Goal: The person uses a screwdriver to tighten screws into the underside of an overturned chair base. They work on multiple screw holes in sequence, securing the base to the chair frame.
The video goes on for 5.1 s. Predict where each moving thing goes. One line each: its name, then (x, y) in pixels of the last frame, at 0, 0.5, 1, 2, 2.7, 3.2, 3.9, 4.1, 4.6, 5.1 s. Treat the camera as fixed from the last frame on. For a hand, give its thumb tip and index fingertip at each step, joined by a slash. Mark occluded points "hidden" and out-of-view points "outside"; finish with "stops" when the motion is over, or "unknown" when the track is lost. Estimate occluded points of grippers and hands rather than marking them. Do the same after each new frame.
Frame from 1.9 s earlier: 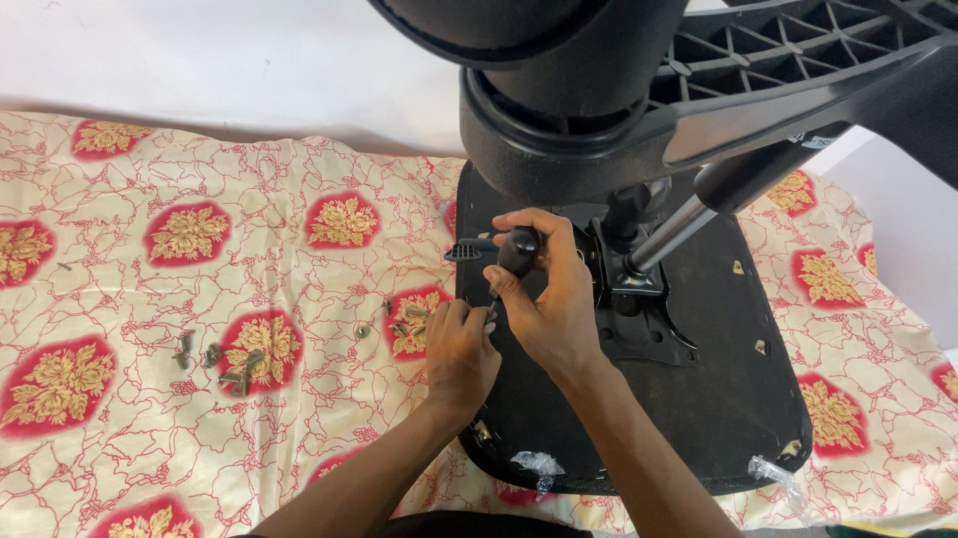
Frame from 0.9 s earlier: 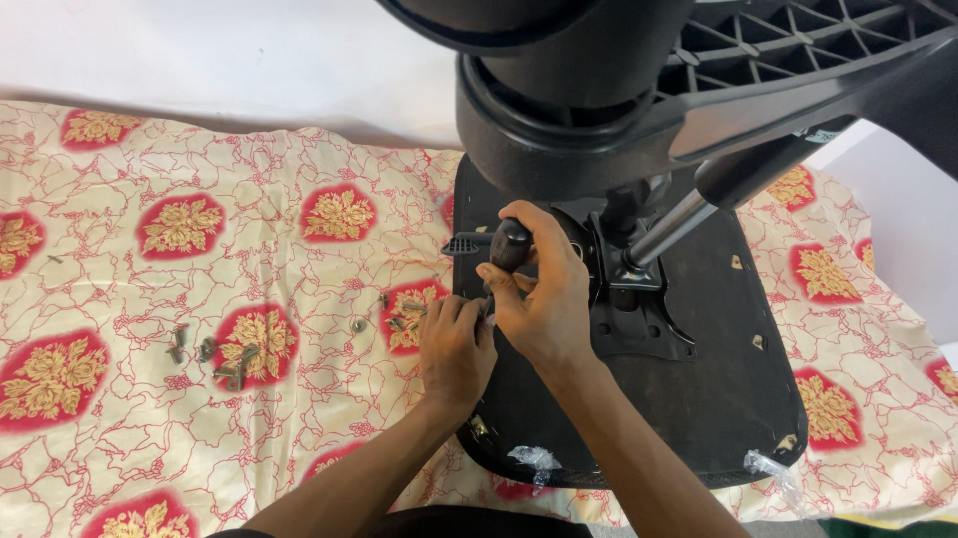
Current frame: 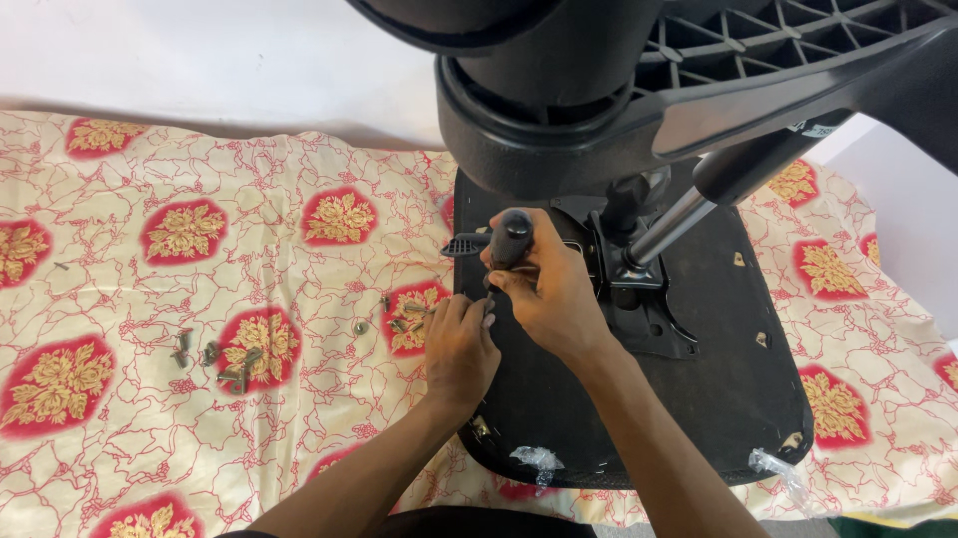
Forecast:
black-handled screwdriver: (506, 251) (506, 253) (514, 253) (509, 247) (511, 254) (509, 254) (509, 248) (508, 253) (529, 250) (517, 250)
right hand: (492, 274)/(496, 228) (479, 280)/(518, 229) (479, 266)/(511, 222) (486, 253)/(503, 220) (474, 262)/(516, 241) (485, 264)/(498, 237) (499, 267)/(500, 207) (496, 267)/(503, 208) (501, 256)/(531, 203) (508, 268)/(510, 214)

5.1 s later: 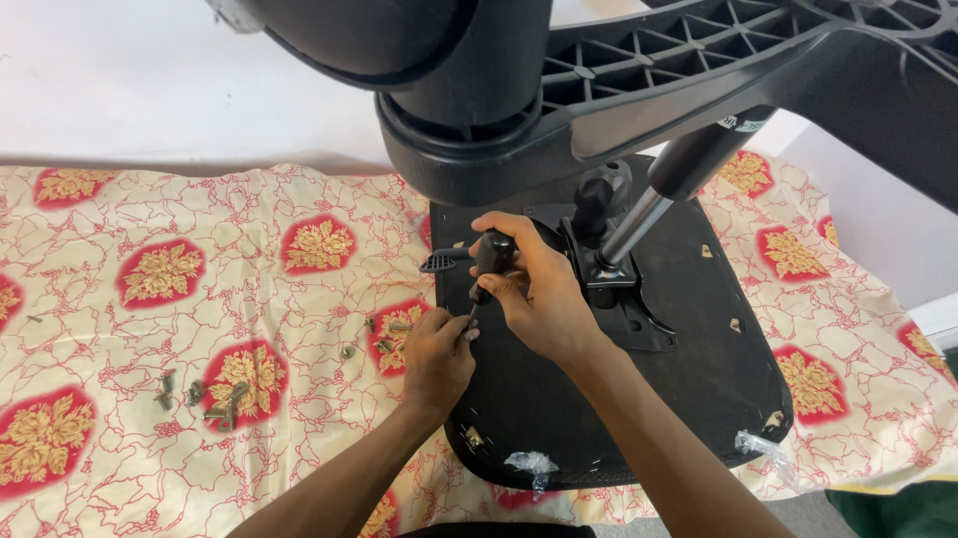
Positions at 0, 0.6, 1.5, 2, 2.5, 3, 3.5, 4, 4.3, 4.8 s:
black-handled screwdriver: (489, 262) (496, 265) (499, 268) (505, 269) (509, 276) (506, 273) (502, 281) (505, 282) (505, 279) (517, 290)
right hand: (483, 280)/(479, 228) (482, 282)/(484, 237) (472, 261)/(500, 244) (500, 278)/(495, 256) (477, 288)/(504, 267) (503, 287)/(490, 224) (496, 295)/(490, 274) (492, 293)/(492, 279) (481, 293)/(484, 273) (476, 284)/(512, 285)

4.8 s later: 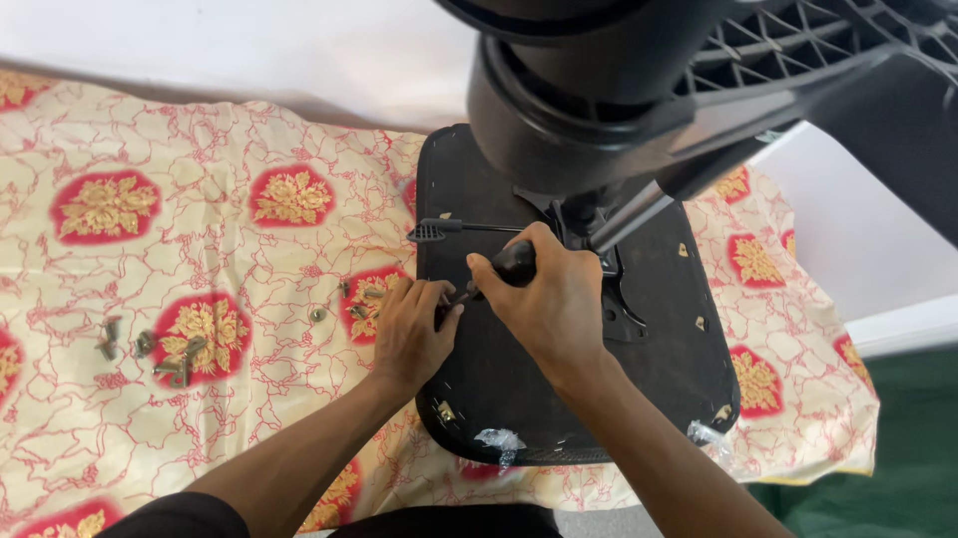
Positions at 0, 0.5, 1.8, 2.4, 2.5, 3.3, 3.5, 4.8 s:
black-handled screwdriver: (506, 267) (550, 268) (474, 279) (491, 316) stops
small metal screw: hidden (436, 315) (374, 235) (423, 184) (424, 186) (434, 212) (436, 210) hidden
left hand: (459, 308)/(450, 294) (453, 305)/(443, 304) (372, 236)/(370, 231) (442, 198)/(423, 189) (446, 202)/(429, 191) (419, 208)/(429, 204) (428, 212)/(433, 207) (459, 187)/(438, 180)
right hand: (472, 257)/(510, 262) (583, 265)/(589, 268) (482, 280)/(486, 255) (427, 185)/(435, 194) (427, 189)/(439, 200) (447, 206)/(444, 195) (441, 212)/(440, 206) (430, 190)/(419, 184)

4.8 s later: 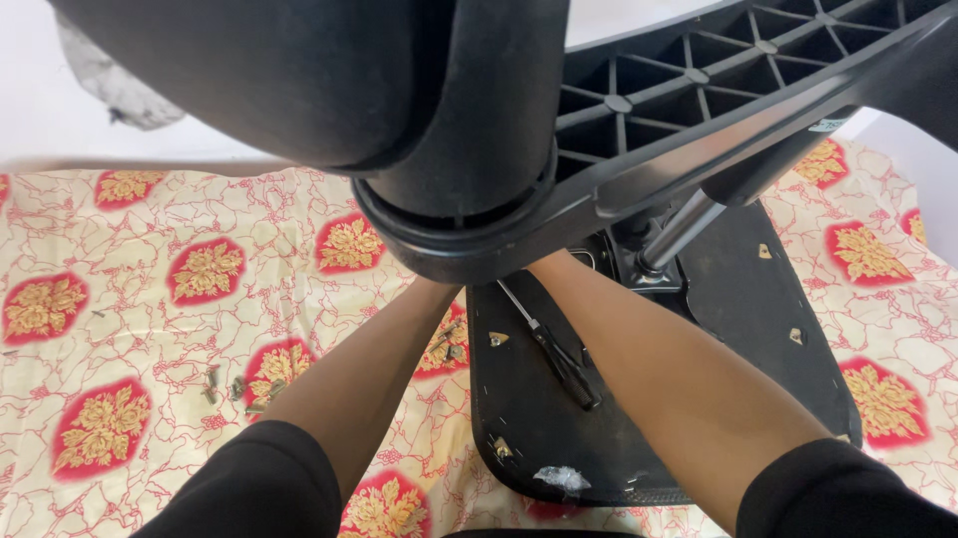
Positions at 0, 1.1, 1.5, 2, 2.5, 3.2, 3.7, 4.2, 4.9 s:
right hand: (467, 222)/(458, 216) (465, 221)/(460, 210) (464, 222)/(461, 211) (464, 221)/(462, 210) (473, 217)/(472, 206) (465, 226)/(467, 213) (469, 223)/(473, 208) (461, 223)/(467, 208) (501, 251)/(521, 233)

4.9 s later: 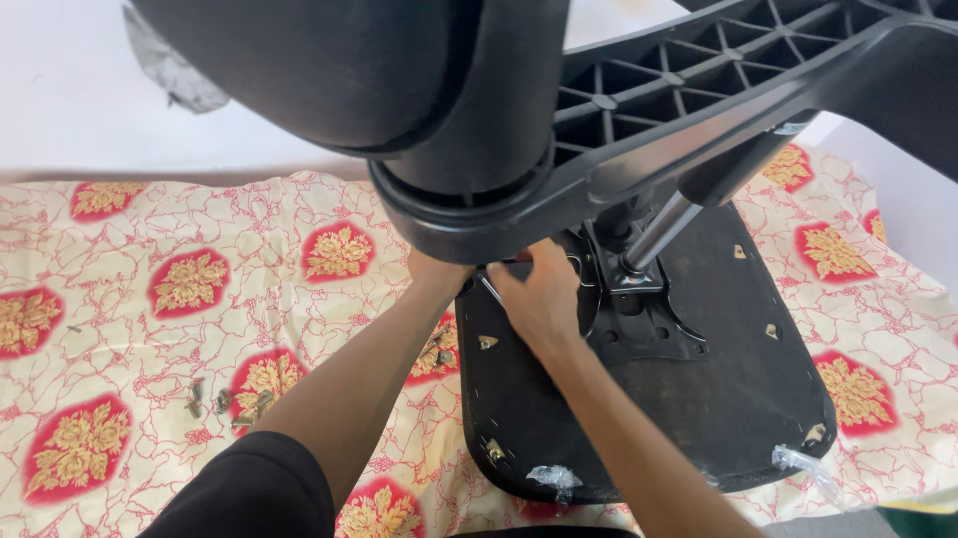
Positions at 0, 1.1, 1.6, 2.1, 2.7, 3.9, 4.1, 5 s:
black-handled screwdriver: (494, 293) (494, 293) (494, 293) (545, 348) (562, 284) (505, 200) (500, 197) (485, 165)
black star-shaped wheeled chair base: (681, 108) (712, 91) (829, 59) (862, 54) stops
left hand: (486, 238)/(466, 206) (468, 247)/(475, 246) (477, 257)/(479, 256) (477, 252)/(489, 247) (468, 252)/(481, 243) (473, 259)/(476, 250) (469, 260)/(477, 251) (493, 227)/(482, 211)
right hand: (492, 262)/(511, 243) (558, 282)/(668, 184) (564, 254)/(635, 152) (536, 396)/(557, 351) (545, 288)/(580, 257) (489, 211)/(505, 141) (475, 211)/(498, 151) (468, 175)/(482, 137)

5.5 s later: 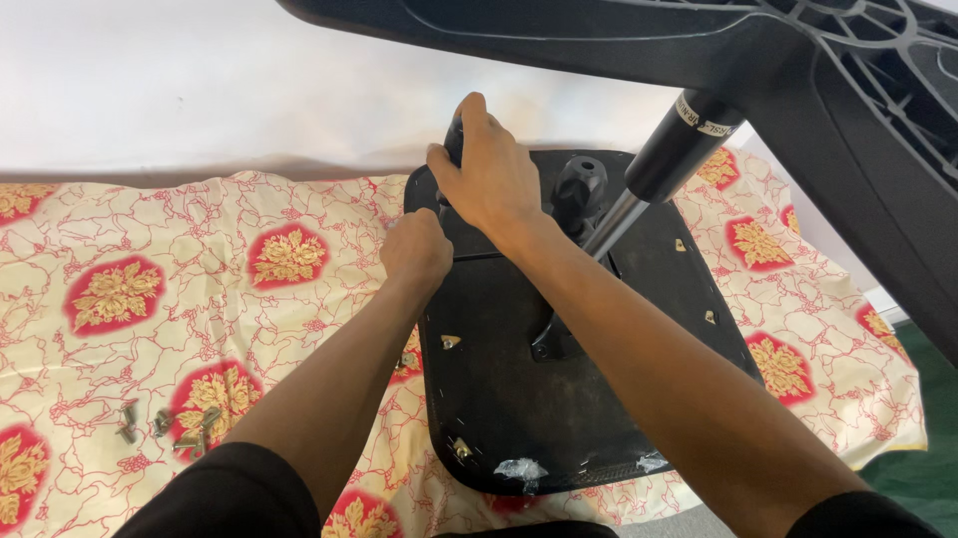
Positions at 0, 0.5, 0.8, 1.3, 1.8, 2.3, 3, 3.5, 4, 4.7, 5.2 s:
black-handled screwdriver: (452, 149) (445, 153) (432, 158) (450, 164) (443, 163) (459, 164) (458, 167) (441, 168) stops
left hand: (436, 242)/(431, 237) (454, 222)/(435, 235) (445, 230)/(438, 234) (454, 222)/(442, 233) (448, 224)/(445, 231) (451, 230)/(448, 227) (461, 234)/(453, 238) (450, 223)/(447, 223) (448, 223)/(446, 222) (447, 232)/(444, 237) (450, 220)/(436, 230)
right hand: (431, 150)/(466, 132) (433, 151)/(463, 139) (414, 158)/(418, 127) (443, 166)/(444, 118) (435, 168)/(440, 117) (439, 167)/(463, 132) (454, 176)/(460, 121) (422, 178)/(438, 122) (437, 185)/(430, 124) (448, 183)/(442, 110) (429, 184)/(450, 123)

